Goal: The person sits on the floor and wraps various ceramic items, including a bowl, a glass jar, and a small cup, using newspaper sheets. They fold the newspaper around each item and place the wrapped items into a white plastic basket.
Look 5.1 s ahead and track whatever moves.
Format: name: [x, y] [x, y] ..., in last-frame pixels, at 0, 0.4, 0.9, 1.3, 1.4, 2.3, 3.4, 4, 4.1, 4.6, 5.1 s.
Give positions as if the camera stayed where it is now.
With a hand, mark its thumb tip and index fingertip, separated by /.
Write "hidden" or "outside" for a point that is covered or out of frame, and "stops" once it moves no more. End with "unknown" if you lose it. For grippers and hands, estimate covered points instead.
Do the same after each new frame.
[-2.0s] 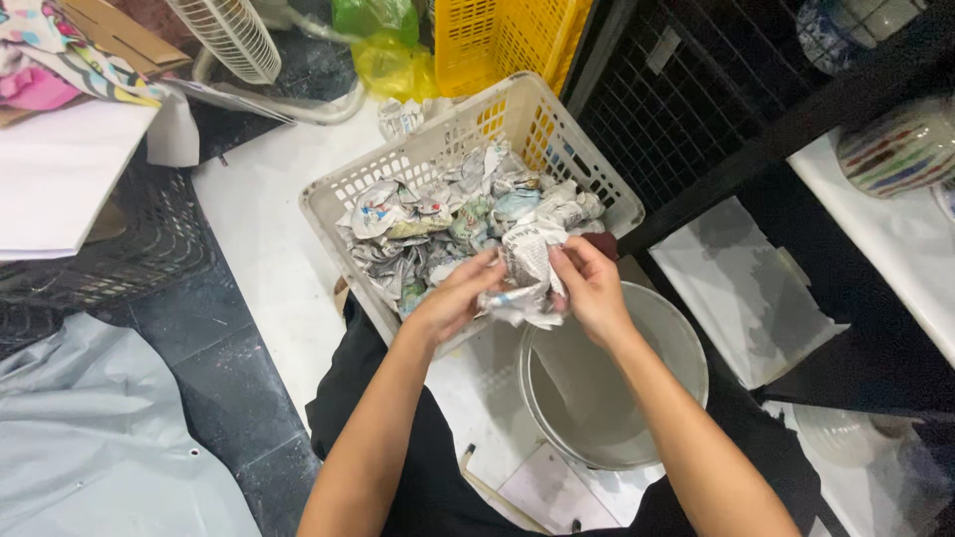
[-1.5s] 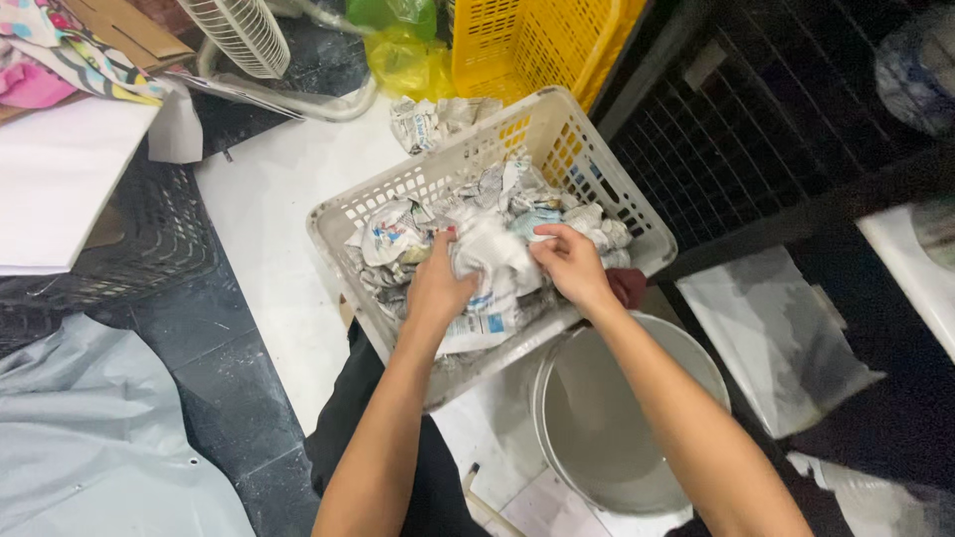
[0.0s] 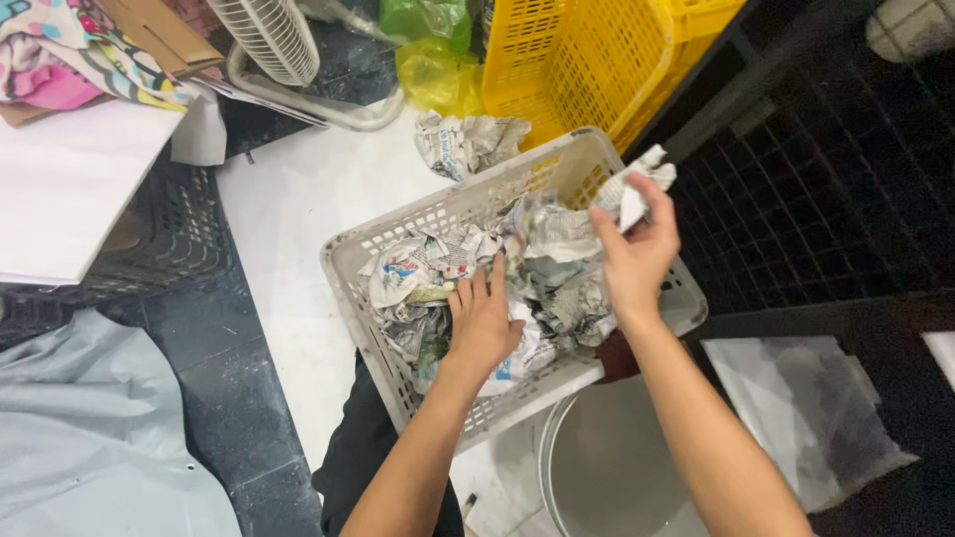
crumpled newspaper wad: [627, 194] [608, 235] [599, 276] [599, 276] [599, 276] hidden hidden hidden hidden hidden hidden
large colorful newspaper sheet: [413, 272] [413, 272] [413, 272] [402, 271] [410, 261] [488, 242] [546, 370] [539, 480] [555, 494] outside [551, 532]
left hand: [519, 327]/[495, 257] [504, 329]/[511, 278] [492, 350]/[500, 297] [497, 360]/[492, 311] [504, 349]/[487, 286] [418, 263]/[425, 249] [456, 279]/[478, 286] [498, 199]/[474, 186] [533, 246]/[507, 177] [529, 505]/[500, 403] [433, 470]/[449, 437]
right hand: [591, 209]/[629, 173] [599, 254]/[602, 231] [489, 257]/[485, 241] [439, 247]/[445, 227] [460, 237]/[464, 218] [616, 271]/[596, 270] [566, 461]/[573, 392] outside outside outside outside

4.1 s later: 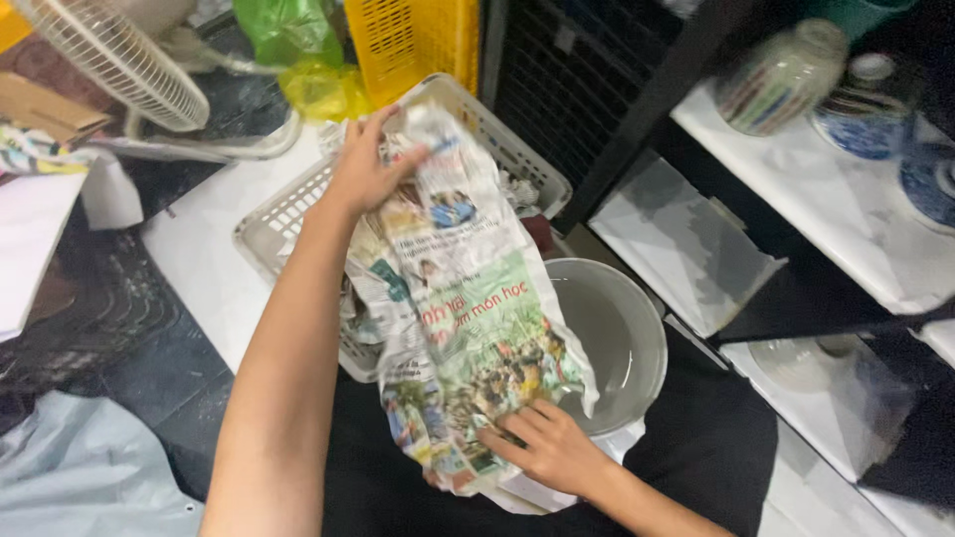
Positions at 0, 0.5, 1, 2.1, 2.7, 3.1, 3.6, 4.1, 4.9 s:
large colorful newspaper sheet: [460, 306] [522, 340] [476, 354] [450, 376] [550, 370] [564, 358] [558, 358] [524, 375] [451, 349]
white ceramic bowl with blue pattern: [806, 358] [806, 358] [806, 358] [806, 358] [806, 358] [806, 358] [847, 431] [853, 482] [482, 390]
left hand: [422, 157]/[390, 109] [473, 364]/[422, 277] [395, 369]/[402, 339] [500, 485]/[552, 439] [559, 482]/[626, 449] [553, 472]/[622, 439] [548, 472]/[612, 442] [537, 485]/[595, 459] [507, 509]/[525, 484]
right hand: [512, 452]/[485, 430] [541, 456]/[521, 423] [579, 437]/[548, 400] [565, 460]/[551, 423] [778, 423]/[840, 407] [761, 430]/[842, 388] [801, 457]/[892, 450] outside/[865, 501] [528, 377]/[519, 373]

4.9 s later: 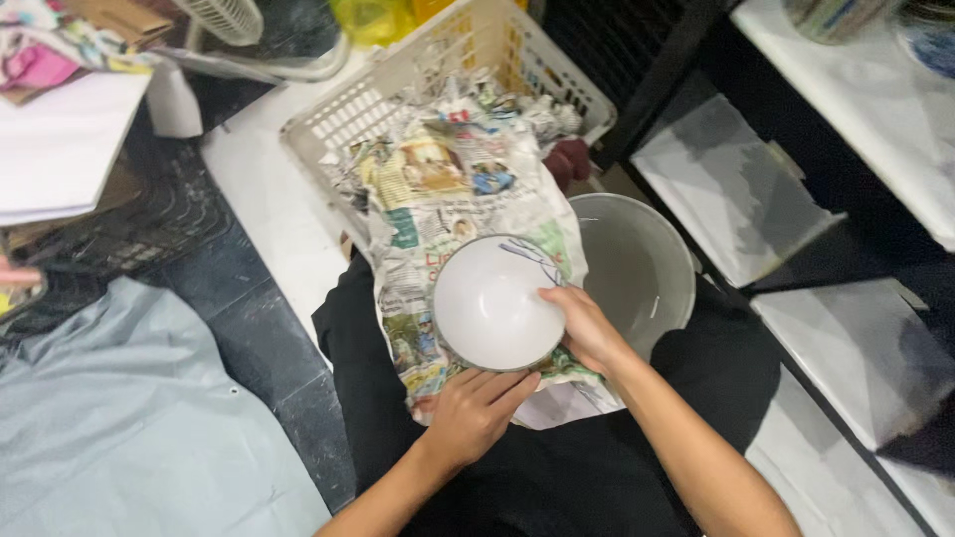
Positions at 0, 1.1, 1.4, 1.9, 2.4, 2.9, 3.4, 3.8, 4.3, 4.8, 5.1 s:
large colorful newspaper sheet: [466, 239] [472, 266] [478, 261] [472, 272] [440, 238] [472, 206] [491, 181] [502, 185] [498, 190] [512, 203] [517, 213]
white ceramic bowl with blue pattern: [500, 301] [486, 308] [483, 308] [487, 325] [475, 284] [519, 257] [523, 238] [528, 236] [527, 239] [531, 251] [531, 262]
left hand: [516, 399]/[534, 376] [470, 334]/[434, 253] [435, 303]/[406, 266] [487, 370]/[489, 349] [482, 322]/[475, 297] [513, 294]/[513, 273] [493, 270]/[486, 254] [485, 273]/[459, 210] [487, 247]/[451, 221] [493, 258]/[494, 231] [496, 266]/[498, 238]
right hand: [545, 288]/[537, 288] [530, 300]/[540, 294] [530, 286]/[516, 305] [539, 306]/[555, 304] [634, 280]/[642, 240] [547, 273]/[551, 248] [549, 258]/[551, 235] [553, 257]/[562, 229] [551, 262]/[557, 233] [560, 258]/[564, 228] [559, 258]/[576, 204]

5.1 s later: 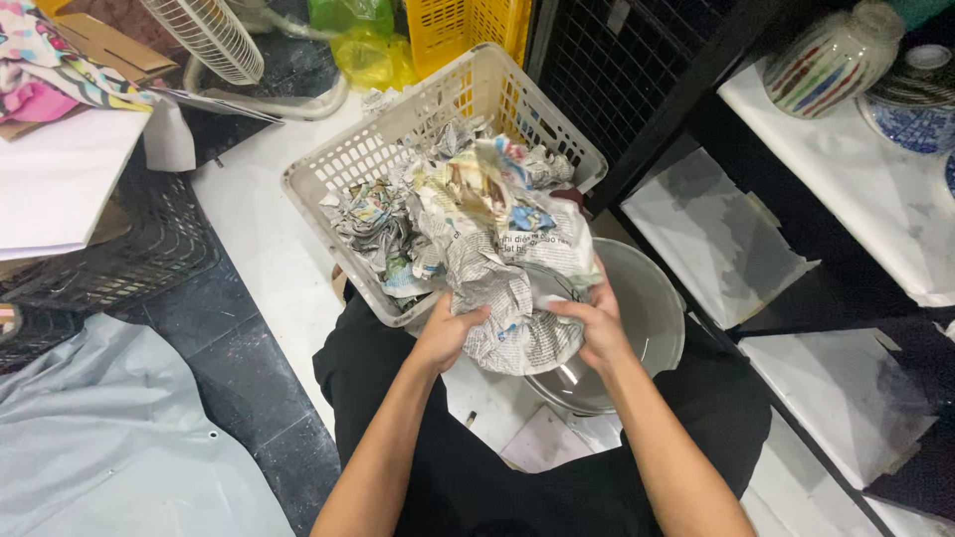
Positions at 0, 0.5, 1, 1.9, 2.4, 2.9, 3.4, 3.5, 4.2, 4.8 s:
large colorful newspaper sheet: [510, 261] [525, 249] [532, 264] [524, 300] [522, 303] [518, 255] [520, 267] [518, 275] [532, 286] [523, 301]
white ceramic bowl with blue pattern: [525, 310] [527, 316] [527, 318] [536, 326] [532, 340] [531, 311] [526, 323] [522, 329] [529, 333] [525, 348]
left hand: [488, 312]/[490, 284] [492, 317]/[494, 286] [490, 320]/[492, 280] [489, 325]/[496, 281] [501, 327]/[511, 296] [500, 315]/[493, 281] [487, 305]/[481, 279] [483, 304]/[483, 283] [497, 340]/[515, 301] [504, 325]/[474, 278]
right hand: [552, 307]/[567, 254] [559, 300]/[563, 276] [564, 306]/[560, 301] [574, 320]/[555, 293] [582, 417]/[550, 307] [555, 312]/[576, 265] [561, 325]/[568, 272] [558, 329]/[562, 276] [554, 327]/[551, 281] [551, 335]/[544, 290]

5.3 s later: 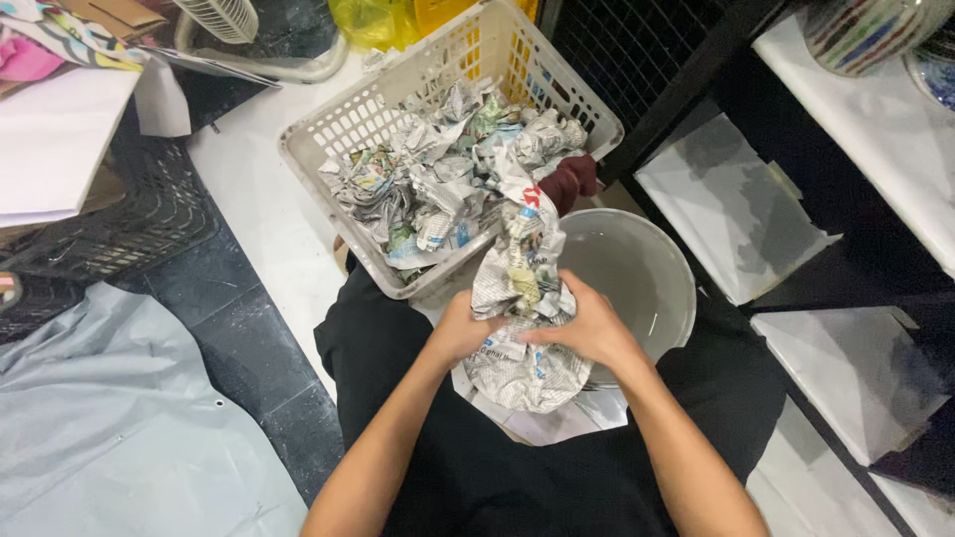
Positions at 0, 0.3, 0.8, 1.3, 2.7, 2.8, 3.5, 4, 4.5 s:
large colorful newspaper sheet: [525, 306] [524, 309] [548, 332] [530, 314] [535, 323] [529, 304] [544, 294] [541, 332] [541, 324]
white ceramic bowl with blue pattern: [528, 346] [526, 346] [537, 357] [535, 360] [535, 330] [535, 321] [540, 316] [544, 337] [542, 327]
left hand: [507, 322]/[511, 302] [511, 326]/[517, 305] [499, 346]/[535, 329] [486, 311]/[512, 278] [510, 308]/[512, 286] [510, 303]/[511, 281] [514, 299]/[511, 285] [523, 321]/[516, 282] [515, 308]/[514, 286]
right hand: [523, 339]/[551, 273] [554, 315]/[546, 282] [567, 322]/[568, 305] [558, 325]/[560, 301] [574, 281]/[597, 242] [529, 330]/[552, 278] [535, 315]/[537, 285] [533, 331]/[535, 269] [538, 311]/[557, 260]

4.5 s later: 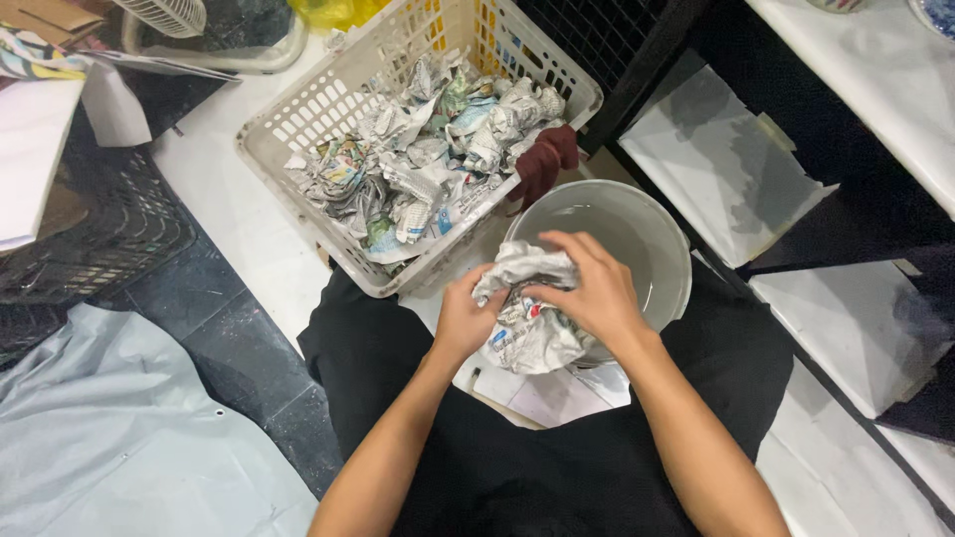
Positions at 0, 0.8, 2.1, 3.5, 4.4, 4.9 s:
large colorful newspaper sheet: [534, 307] [538, 312] [524, 280] [467, 69] [456, 68] [449, 77]
white ceramic bowl with blue pattern: [536, 310] [538, 315] [524, 283] [467, 69] [456, 68] [449, 77]
crumpled newspaper piece: hidden hidden [403, 125] [403, 125] [390, 68] [388, 66]
left hand: [506, 291]/[505, 268] [526, 318]/[517, 265] [500, 278]/[493, 250] [441, 113]/[442, 51] [363, 81]/[354, 87] [379, 112]/[364, 98]
right hand: [530, 295]/[547, 240] [557, 290]/[564, 255] [554, 265]/[547, 234] [476, 85]/[449, 26] [458, 108]/[454, 51] [439, 95]/[452, 47]

